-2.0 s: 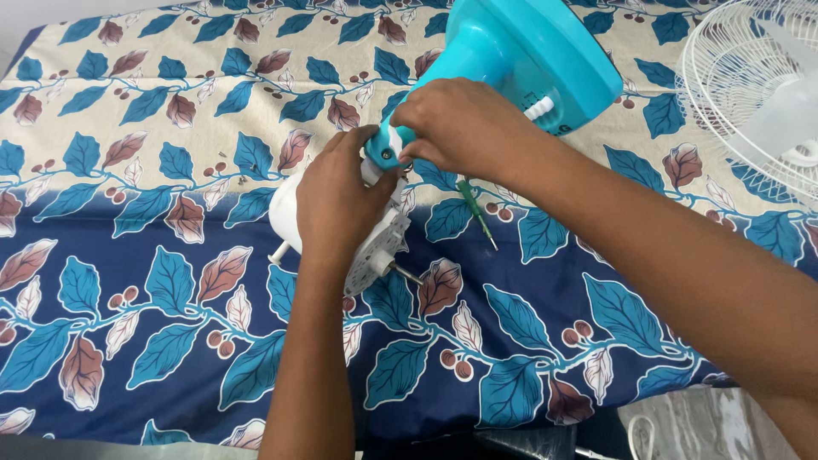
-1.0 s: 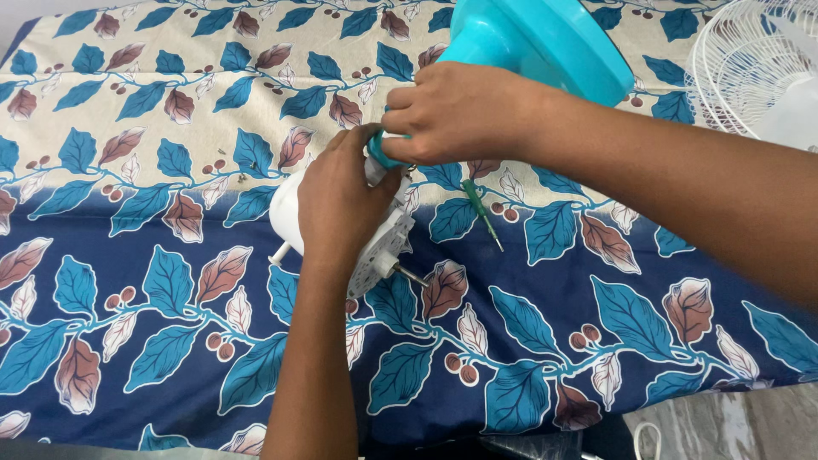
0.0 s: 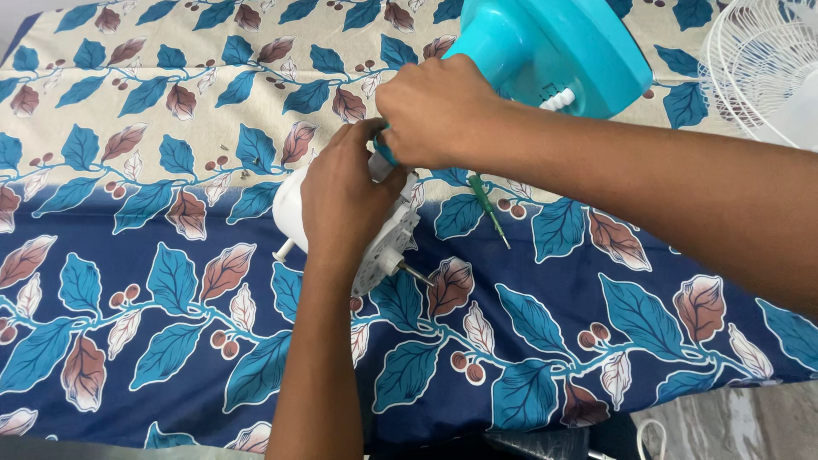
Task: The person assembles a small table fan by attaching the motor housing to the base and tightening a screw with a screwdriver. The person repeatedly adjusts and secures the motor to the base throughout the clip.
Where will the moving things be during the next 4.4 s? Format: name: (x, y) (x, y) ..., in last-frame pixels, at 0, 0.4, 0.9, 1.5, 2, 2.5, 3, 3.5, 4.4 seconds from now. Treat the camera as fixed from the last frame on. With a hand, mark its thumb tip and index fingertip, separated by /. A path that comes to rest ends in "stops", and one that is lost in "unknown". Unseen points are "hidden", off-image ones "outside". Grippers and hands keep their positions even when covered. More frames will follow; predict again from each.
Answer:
white fan motor housing: (348, 224) (348, 226) (342, 228) (347, 224) (347, 222) (341, 227) (376, 210) stops
left hand: (407, 168)/(385, 127) (407, 168)/(382, 132) (404, 169)/(376, 130) (409, 168)/(380, 130) (407, 170)/(378, 134) (400, 172)/(375, 138) (324, 113)/(304, 99) (341, 112)/(331, 115) (352, 244)/(300, 210)
right hand: (400, 135)/(416, 118) (394, 134)/(411, 118) (385, 130)/(421, 125) (427, 131)/(400, 121) (420, 122)/(399, 113) (410, 164)/(386, 117) (517, 152)/(517, 127) (510, 146)/(504, 144) (504, 153)/(503, 137)

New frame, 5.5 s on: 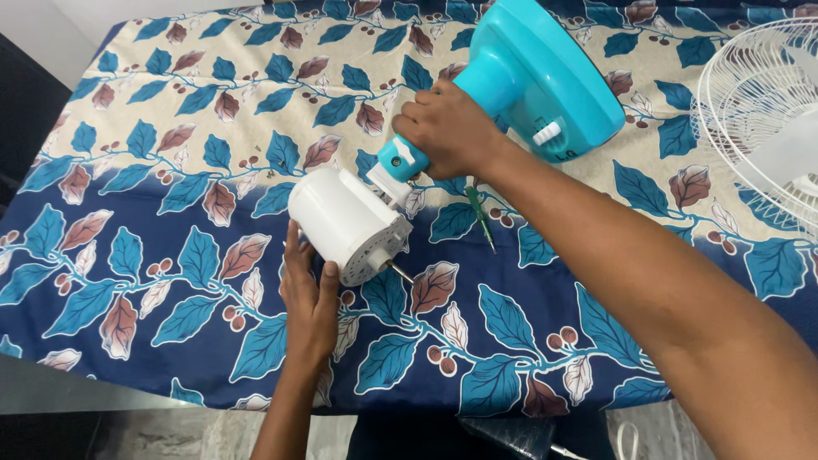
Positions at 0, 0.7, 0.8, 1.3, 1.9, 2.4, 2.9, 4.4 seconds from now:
white fan motor housing: (346, 224) outside outside outside outside outside outside outside
turquoise fan base: (524, 79) (499, 188) (487, 197) (505, 203) (478, 207) (466, 189) (472, 176) (472, 181)
left hand: (335, 259)/(292, 220) (345, 74)/outside (408, 38)/outside (470, 82)/outside (544, 77)/outside (512, 24)/outside (496, 37)/outside (465, 123)/(434, 60)
right hand: (423, 160)/(407, 131) (406, 107)/(420, 60) (412, 102)/(431, 62) (467, 113)/(473, 73) (465, 87)/(474, 48) (452, 119)/(453, 95) (456, 116)/(456, 92) (453, 114)/(456, 88)

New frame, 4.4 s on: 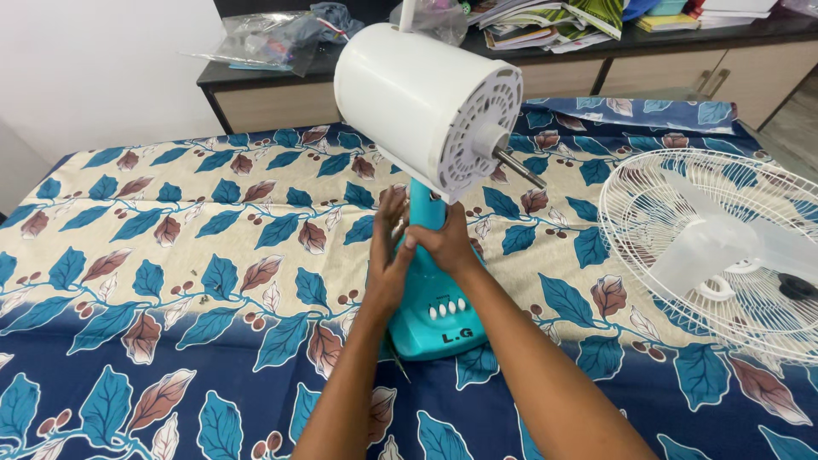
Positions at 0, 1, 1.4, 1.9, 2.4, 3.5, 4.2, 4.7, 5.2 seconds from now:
turquoise fan base: (432, 284) (426, 274) (429, 272) (429, 280) (427, 274) (429, 267) (456, 245) stops
small metal screw: (194, 271) (194, 271) (194, 271) (194, 271) hidden (192, 262) (516, 216) (567, 181) (542, 147)
left hand: (420, 238)/(390, 187) (362, 242)/(343, 217) (142, 314)/(109, 288) (110, 372)/(70, 348) (159, 318)/(152, 296) (208, 261)/(205, 259) (499, 248)/(493, 251) (514, 219)/(504, 200) (462, 157)/(383, 49)
right hand: (409, 228)/(410, 206) (413, 235)/(409, 199) (416, 241)/(412, 216) (415, 247)/(412, 220) (413, 244)/(409, 207) (410, 238)/(418, 195) (494, 270)/(510, 225) (527, 226)/(554, 201) (523, 142)/(524, 133)

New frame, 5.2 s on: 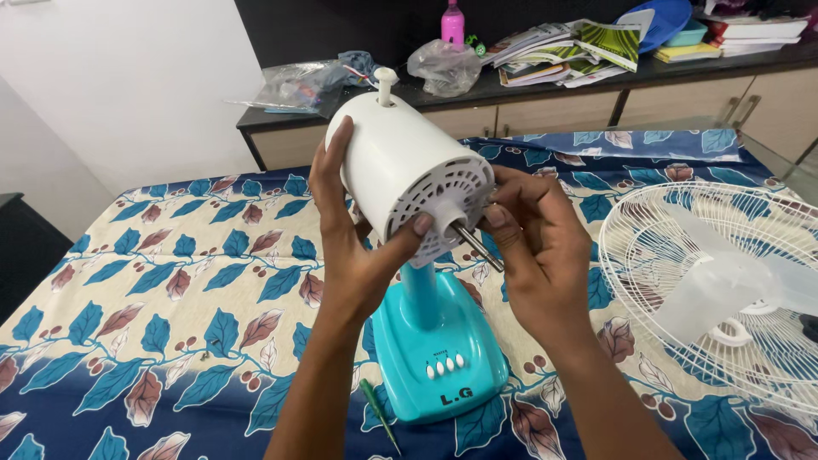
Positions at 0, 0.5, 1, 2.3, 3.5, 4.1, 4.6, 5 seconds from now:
white fan motor housing: (409, 176) (402, 172) (401, 156) (400, 171) stops
small metal screw: (472, 260) (469, 221) (461, 220) hidden hidden hidden hidden hidden
left hand: (428, 227)/(346, 122) (384, 205)/(338, 137) (382, 234)/(330, 150) (461, 246)/(333, 186) (447, 225)/(348, 187) (445, 217)/(344, 189) (447, 219)/(360, 179) (451, 232)/(359, 184)
right hand: (492, 210)/(493, 200) (477, 234)/(484, 216) (462, 234)/(469, 215) (401, 319)/(409, 296) unknown

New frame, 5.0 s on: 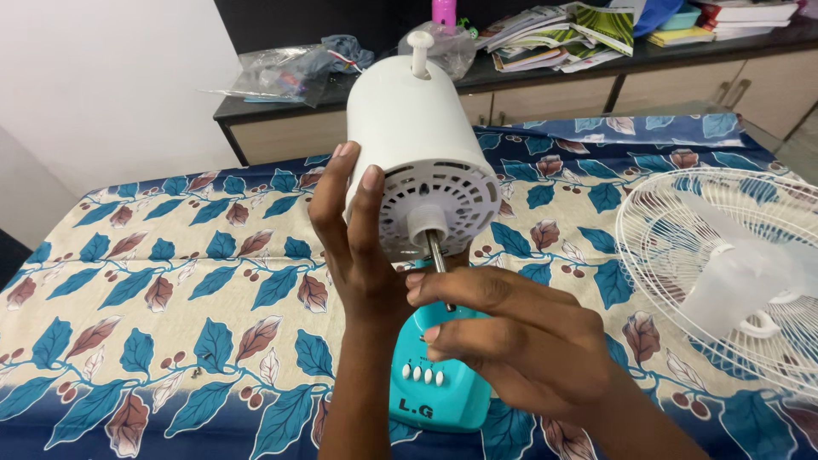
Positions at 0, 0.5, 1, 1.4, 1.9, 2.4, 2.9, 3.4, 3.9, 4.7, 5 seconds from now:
white fan motor housing: (418, 156) (414, 158) (403, 156) (400, 158) (396, 157) (396, 157) (402, 160) stops
small metal screw: hidden (468, 236) (430, 192) (426, 194) (418, 200) hidden hidden hidden hidden hidden hidden
right hand: (423, 354)/(439, 326) (469, 256)/(482, 225) (429, 210)/(441, 185) (429, 212)/(436, 195) (421, 213)/(424, 196) (423, 211)/(425, 195) (405, 207)/(400, 132) (416, 199)/(413, 134) (412, 206)/(415, 133) (421, 208)/(414, 137) (420, 202)/(414, 137)

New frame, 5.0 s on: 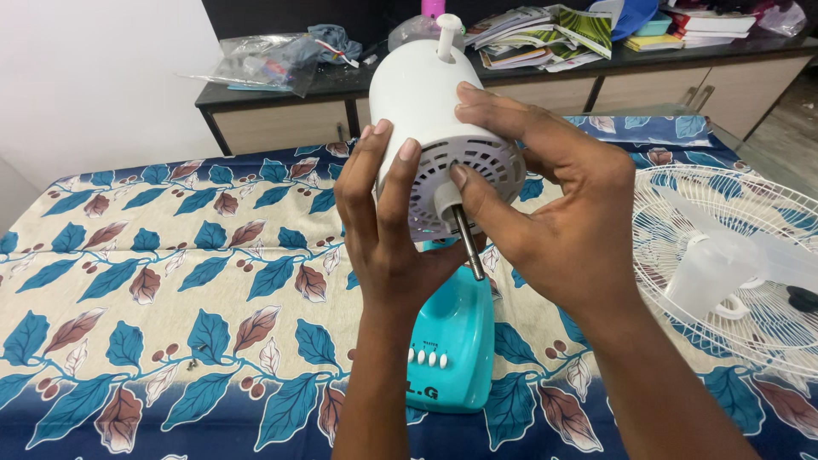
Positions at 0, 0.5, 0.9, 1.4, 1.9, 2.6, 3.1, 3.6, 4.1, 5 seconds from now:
white fan motor housing: (442, 135) (443, 135) (448, 133) (448, 136) (448, 128) (459, 124) (460, 127) (460, 137) (464, 164) (477, 184)
green screwdriver: hidden hidden hidden hidden (303, 343) (573, 243) (550, 244) (547, 243) (540, 244) (528, 233)
left hand: (497, 211)/(413, 153) (495, 211)/(414, 149) (500, 208)/(412, 148) (509, 215)/(416, 153) (518, 231)/(423, 140) (511, 208)/(422, 134) (514, 212)/(424, 137) (512, 202)/(423, 146) (498, 206)/(422, 160) (484, 252)/(503, 143)
right hand: (461, 177)/(462, 113) (471, 181)/(470, 108) (283, 452)/(304, 424) outside (334, 372)/(343, 333) (560, 265)/(581, 225) (535, 270)/(570, 236) (532, 259)/(566, 239) (508, 250)/(549, 247) (552, 265)/(548, 217)

